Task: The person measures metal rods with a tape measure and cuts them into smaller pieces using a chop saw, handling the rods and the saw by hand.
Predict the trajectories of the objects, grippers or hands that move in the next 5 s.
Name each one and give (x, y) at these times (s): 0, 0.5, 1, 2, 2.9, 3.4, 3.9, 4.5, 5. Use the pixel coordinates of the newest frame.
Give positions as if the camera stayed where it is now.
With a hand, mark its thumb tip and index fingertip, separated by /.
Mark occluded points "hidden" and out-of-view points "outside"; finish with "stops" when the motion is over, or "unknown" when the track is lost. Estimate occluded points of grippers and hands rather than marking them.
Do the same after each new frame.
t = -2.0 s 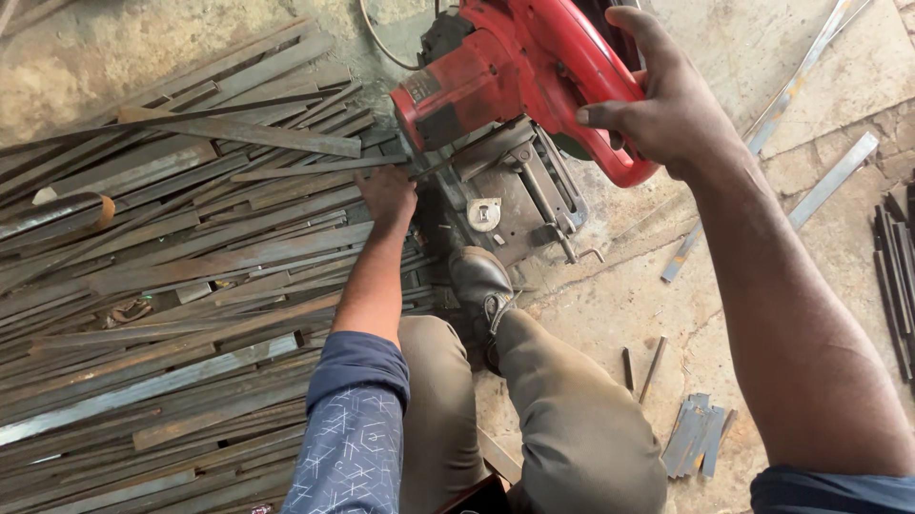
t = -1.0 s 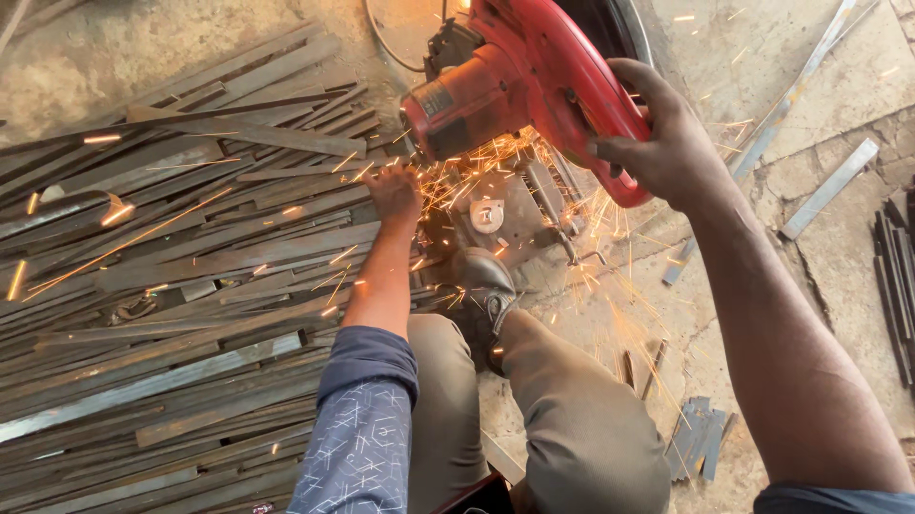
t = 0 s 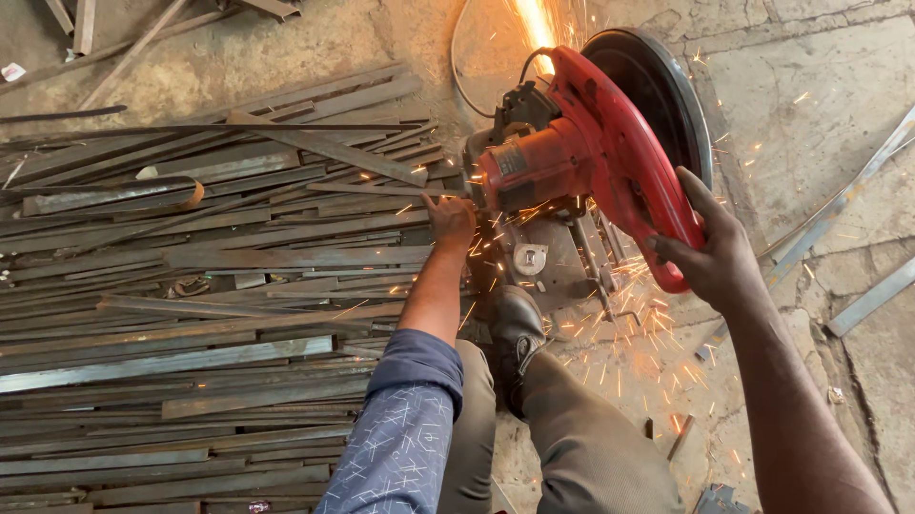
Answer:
red chop saw: (598, 150) (596, 157) (603, 108) (609, 135) (630, 146) (627, 152) (685, 132) (673, 104) (673, 104)
short grey flat metal strip: hidden hidden hidden hidden hidden hidden hidden (561, 278) (656, 215)
left hand: (471, 206)/(464, 210) (444, 221)/(446, 213) (512, 205)/(511, 184) (524, 177)/(528, 162) (519, 205)/(512, 194) (512, 202)/(502, 195) (517, 204)/(507, 198) (547, 291)/(544, 290) (540, 256)/(539, 267)
right hand: (654, 242)/(686, 170) (656, 242)/(686, 193) (670, 61)/(694, 54) (673, 204)/(708, 124) (671, 232)/(704, 168) (650, 251)/(687, 185) (742, 151)/(773, 136) (591, 287)/(600, 274) (678, 275)/(700, 275)

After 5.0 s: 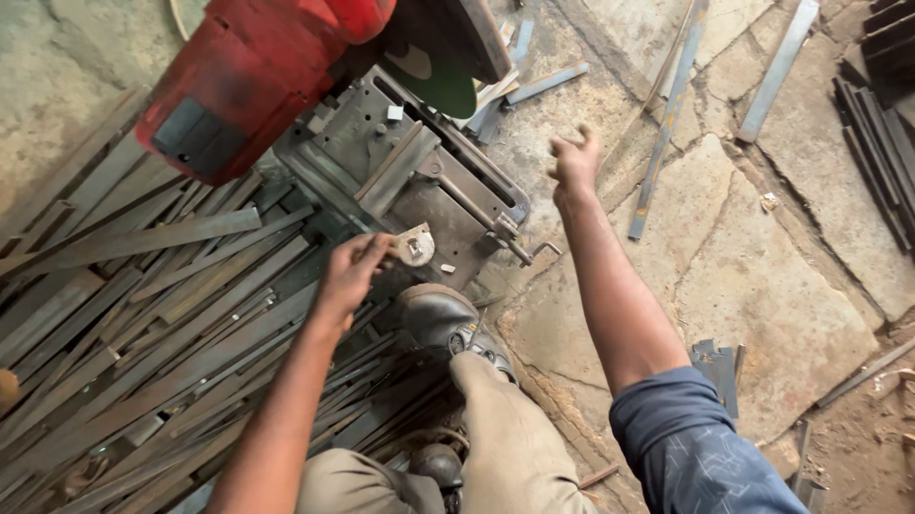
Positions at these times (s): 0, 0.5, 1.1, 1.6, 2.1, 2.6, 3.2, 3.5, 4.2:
long flat metal strip with yellow rust: (669, 60) (645, 83) (518, 138) (423, 210) (395, 248) (410, 248) (393, 275) (408, 257) (431, 250)
small white tape measure: (415, 246) (415, 246) (415, 246) (415, 246) (415, 246) (415, 246) (415, 246) (415, 246) (377, 283)
small white chalk piece: (448, 267) (448, 267) (448, 267) (448, 267) (448, 267) (448, 267) (448, 267) (448, 267) (430, 288)
left hand: (384, 237)/(398, 243) (385, 250)/(393, 253) (457, 267)/(462, 275) (317, 356)/(288, 352) (289, 388)/(272, 404) (293, 424)/(276, 407) (252, 434)/(219, 428) (243, 404)/(222, 392) (419, 305)/(401, 248)
right hand: (556, 143)/(581, 127) (590, 191)/(597, 176) (430, 300)/(427, 279) (378, 319)/(378, 312) (314, 297)/(342, 298) (328, 282)/(341, 290) (392, 316)/(383, 302) (430, 290)/(428, 277) (439, 286)/(434, 277)

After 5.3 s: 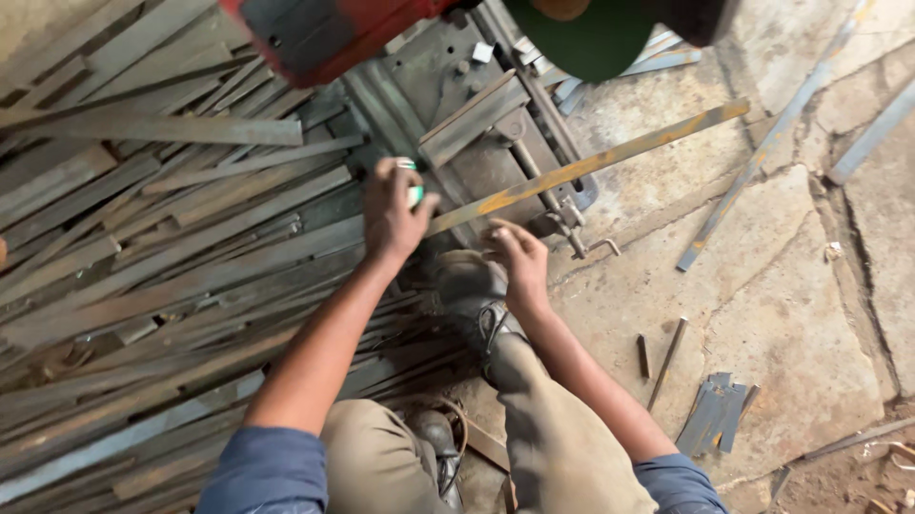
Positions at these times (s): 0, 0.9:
small white tape measure: (407, 186) (387, 190)
left hand: (438, 194)/(415, 174) (413, 194)/(388, 185)
right hand: (507, 228)/(495, 220) (742, 93)/(754, 78)

